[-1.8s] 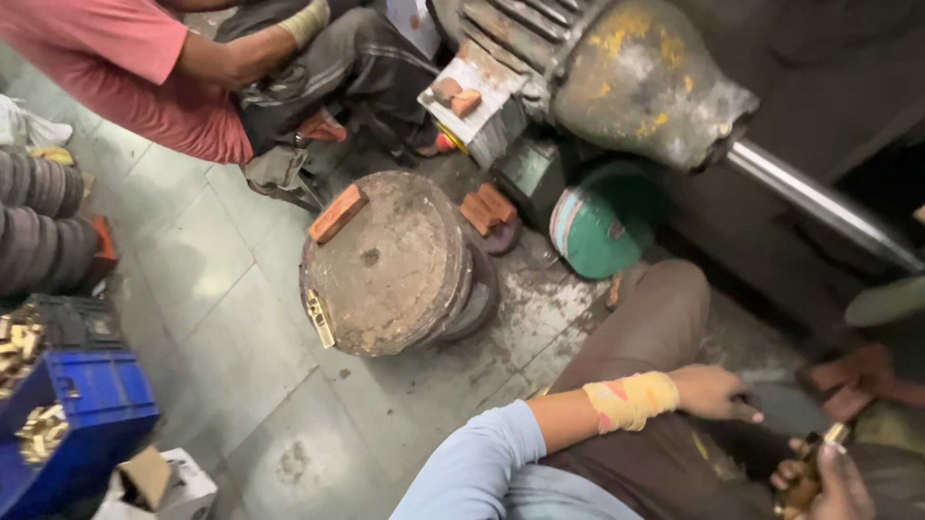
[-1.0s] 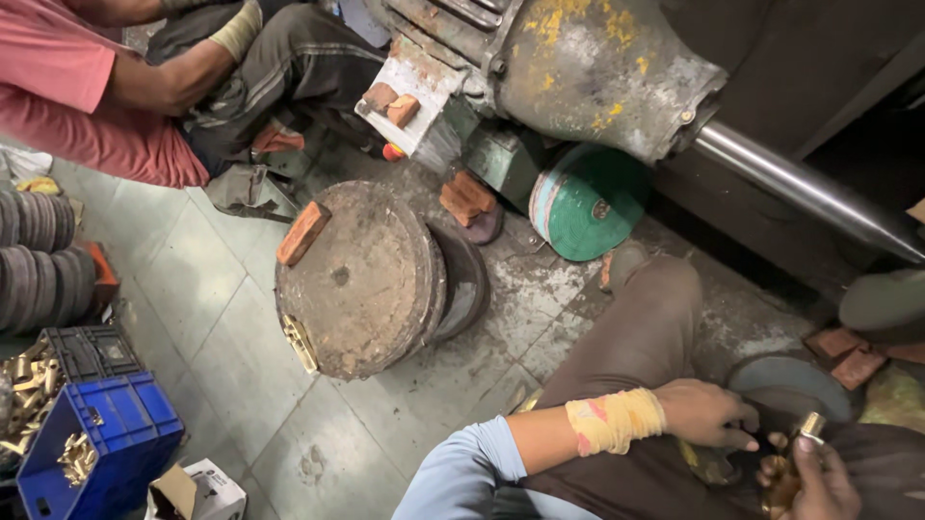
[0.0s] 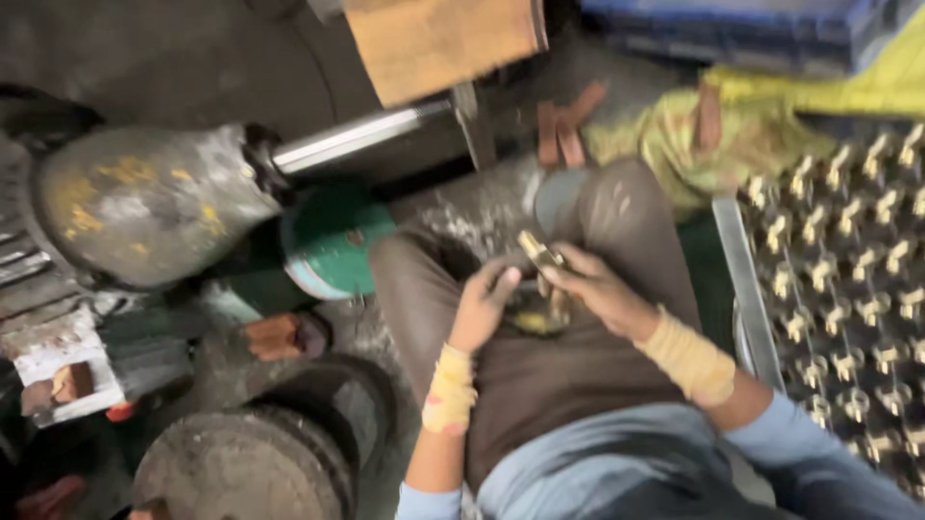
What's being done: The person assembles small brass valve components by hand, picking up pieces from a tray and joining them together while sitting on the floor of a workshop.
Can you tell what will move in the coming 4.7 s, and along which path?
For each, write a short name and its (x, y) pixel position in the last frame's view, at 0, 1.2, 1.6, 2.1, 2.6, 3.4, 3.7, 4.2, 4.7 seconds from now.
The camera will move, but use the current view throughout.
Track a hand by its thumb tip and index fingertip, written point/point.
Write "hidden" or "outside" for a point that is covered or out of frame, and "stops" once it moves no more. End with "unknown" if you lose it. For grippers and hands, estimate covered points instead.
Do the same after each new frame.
brass valve body: (546, 269) (507, 118) (510, 127) (567, 249) (519, 164) (499, 126) (501, 157) (707, 275) outside
left hand: (519, 276)/(520, 263) (515, 163)/(522, 175) (519, 168)/(528, 179) (550, 278)/(553, 241) (534, 192)/(520, 179) (505, 164)/(507, 162) (512, 192)/(514, 189) (638, 289)/(630, 267) (630, 248)/(624, 242)
right hand: (552, 274)/(539, 266) (522, 153)/(529, 134) (520, 158)/(533, 158) (577, 280)/(561, 269) (548, 173)/(536, 150) (512, 149)/(517, 139) (518, 182)/(530, 183) (626, 323)/(649, 249) outside

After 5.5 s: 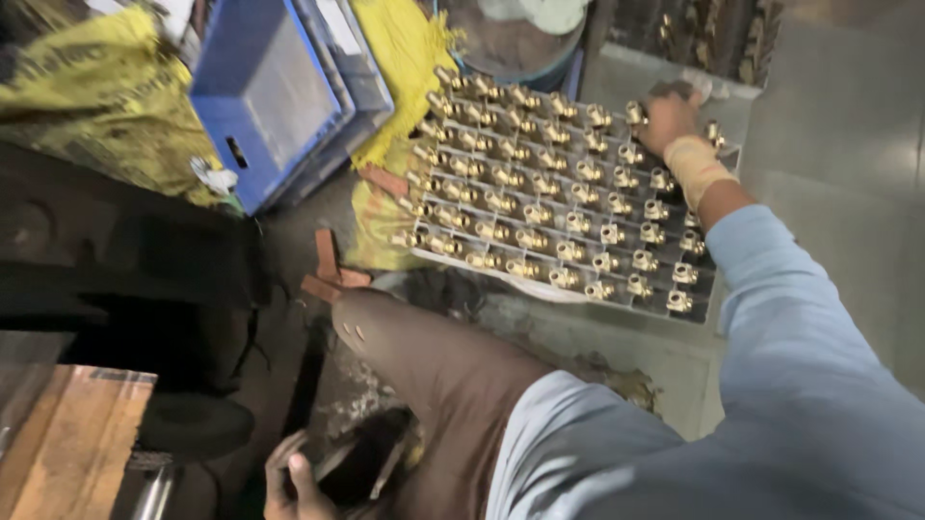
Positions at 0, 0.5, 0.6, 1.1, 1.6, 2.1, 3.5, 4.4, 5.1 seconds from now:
brass valve body: (637, 116) (517, 170) (435, 267) (363, 452) (314, 475) (276, 403) (317, 506) (278, 388) (324, 441)
left hand: (293, 452)/(301, 443) (326, 439)/(333, 425) (337, 441)/(343, 426) (357, 465)/(360, 455) (341, 469)/(323, 462) (300, 393)/(303, 385) (337, 503)/(306, 504) (296, 394)/(304, 394) (336, 449)/(302, 441)
right hand: (638, 124)/(642, 102) (516, 194)/(505, 185) (450, 286)/(446, 284) (376, 478)/(382, 441) (317, 475)/(275, 484) (268, 411)/(239, 416) (329, 515)/(283, 497) (283, 395)/(279, 374) (332, 433)/(350, 426)

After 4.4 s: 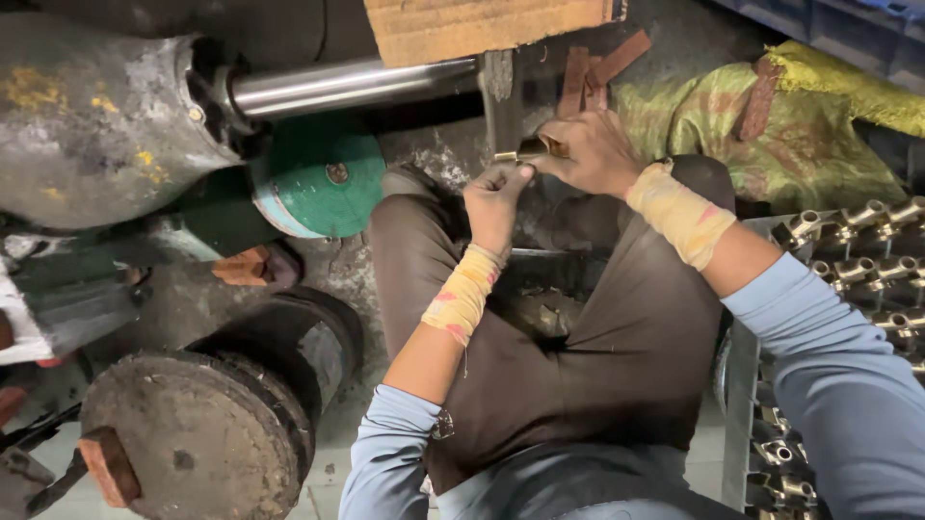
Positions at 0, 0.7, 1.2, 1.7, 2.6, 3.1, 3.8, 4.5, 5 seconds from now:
brass valve body: (529, 150) (602, 273) (804, 385) hidden hidden hidden hidden hidden hidden
brass valve body: (855, 510) (855, 510) (855, 510) (855, 510) (890, 432) (921, 362) (592, 162) (591, 154) (686, 347)
left hand: (528, 172)/(526, 178) (610, 295)/(600, 255) (756, 376)/(747, 359) (665, 291)/(648, 282) (695, 327)/(667, 320) (677, 325)/(681, 314) (576, 168)/(577, 157) (576, 169)/(582, 177) (648, 346)/(665, 309)
right hand: (535, 164)/(549, 145) (625, 282)/(608, 282) (802, 417)/(816, 357) unknown

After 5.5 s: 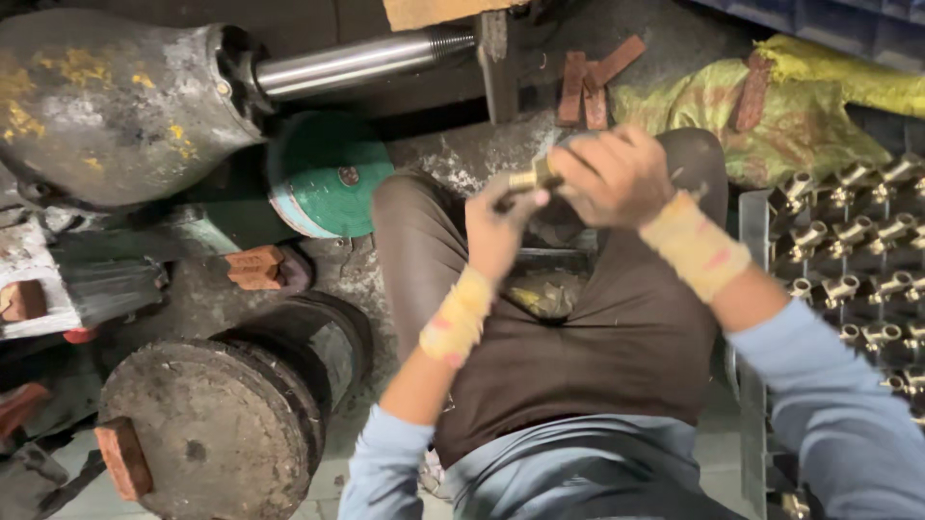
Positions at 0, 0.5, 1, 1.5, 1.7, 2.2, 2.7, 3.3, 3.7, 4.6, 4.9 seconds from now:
brass valve body: (535, 176) (526, 112) (538, 111) (594, 215) (653, 282) outside (886, 477) (844, 495) stops
brass valve body: outside outside outside outside outside outside outside outside (611, 223) (528, 114) (522, 136)
left hand: (544, 196)/(537, 176) (527, 137)/(526, 140) (530, 130)/(528, 138) (578, 238)/(564, 208) (647, 294)/(625, 256) (710, 301)/(709, 286) (666, 265)/(658, 259) (644, 272)/(644, 265) (589, 242)/(590, 221) (518, 140)/(523, 141) (523, 165)/(525, 167)
right hand: (556, 183)/(558, 152) (535, 127)/(542, 99) (536, 112)/(540, 126) (600, 237)/(597, 214) (641, 311)/(626, 259) (872, 442)/(919, 438) (777, 447)/(803, 432) outside (613, 241)/(626, 205) (526, 134)/(547, 112) (530, 153)/(540, 155)

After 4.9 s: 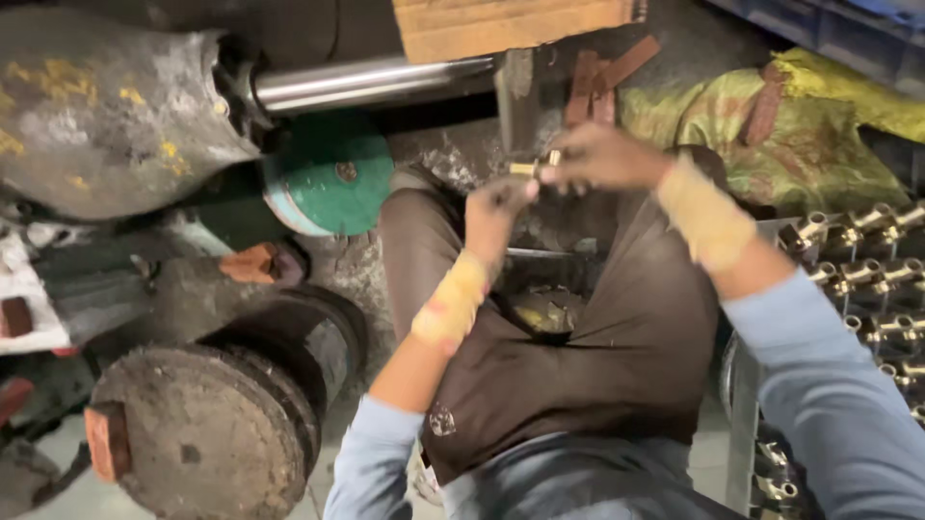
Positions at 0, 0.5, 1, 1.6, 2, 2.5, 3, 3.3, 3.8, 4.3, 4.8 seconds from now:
brass valve body: (538, 166) (606, 328) (544, 178) (561, 120) (542, 161) (782, 394) (920, 505) (875, 490) stops
brass valve body: (893, 474) (893, 474) (893, 474) (893, 474) (893, 474) (893, 474) (893, 474) (893, 474) (894, 493) (797, 326) (564, 155)
left hand: (535, 191)/(536, 191) (588, 332)/(589, 301) (555, 196)/(552, 175) (544, 151)/(540, 164) (545, 174)/(542, 179) (728, 381)/(710, 355) (720, 345)/(716, 326) (662, 306)/(655, 291) (655, 305)/(655, 294) (625, 311)/(630, 292) (563, 160)/(565, 151)
right hand: (543, 181)/(553, 181) (602, 358)/(592, 292) (563, 180)/(563, 148) (548, 143)/(569, 133) (547, 159)/(554, 170) (705, 392)/(750, 342) (844, 468)/(892, 469) (775, 448)/(799, 434) (820, 461)/(862, 463) (742, 320)/(723, 300) (583, 158)/(581, 130)

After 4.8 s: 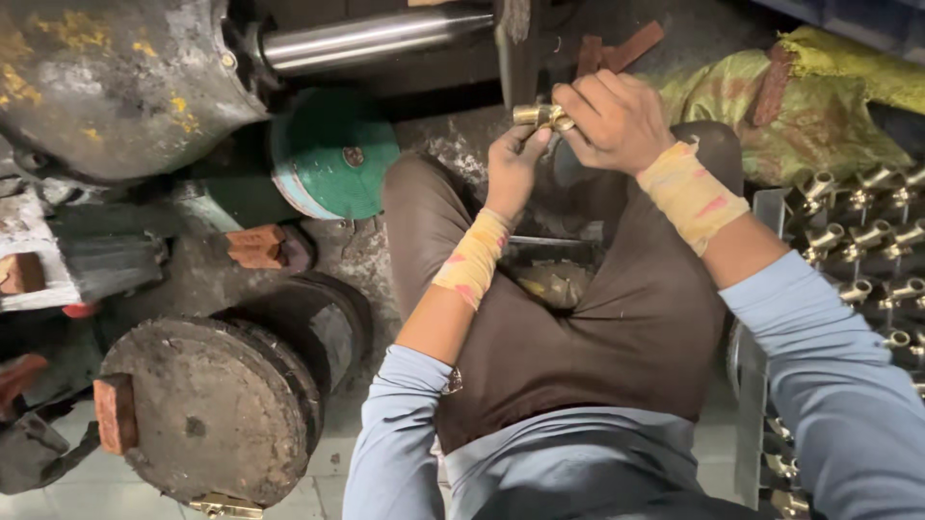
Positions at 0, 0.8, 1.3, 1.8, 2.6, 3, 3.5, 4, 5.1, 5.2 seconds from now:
brass valve body: (541, 116) (551, 123) (579, 280) (539, 139) (558, 125) (618, 256) (856, 396) (830, 427) hidden hidden
brass valve body: hidden hidden hidden hidden hidden hidden hidden hidden (610, 248) (570, 220)
left hand: (547, 133)/(550, 126) (541, 138)/(551, 149) (565, 290)/(568, 254) (548, 162)/(544, 148) (538, 131)/(539, 139) (601, 277)/(598, 233) (733, 336)/(724, 321) (694, 284)/(662, 277) (585, 261)/(586, 241) (567, 234)/(565, 215)
right hand: (561, 122)/(556, 93) (545, 131)/(567, 145) (590, 301)/(558, 268) (558, 151)/(562, 118) (547, 118)/(543, 128) (623, 288)/(631, 237) (822, 396)/(855, 372) (821, 438)/(847, 418) (625, 267)/(637, 228) (606, 230)/(596, 201)

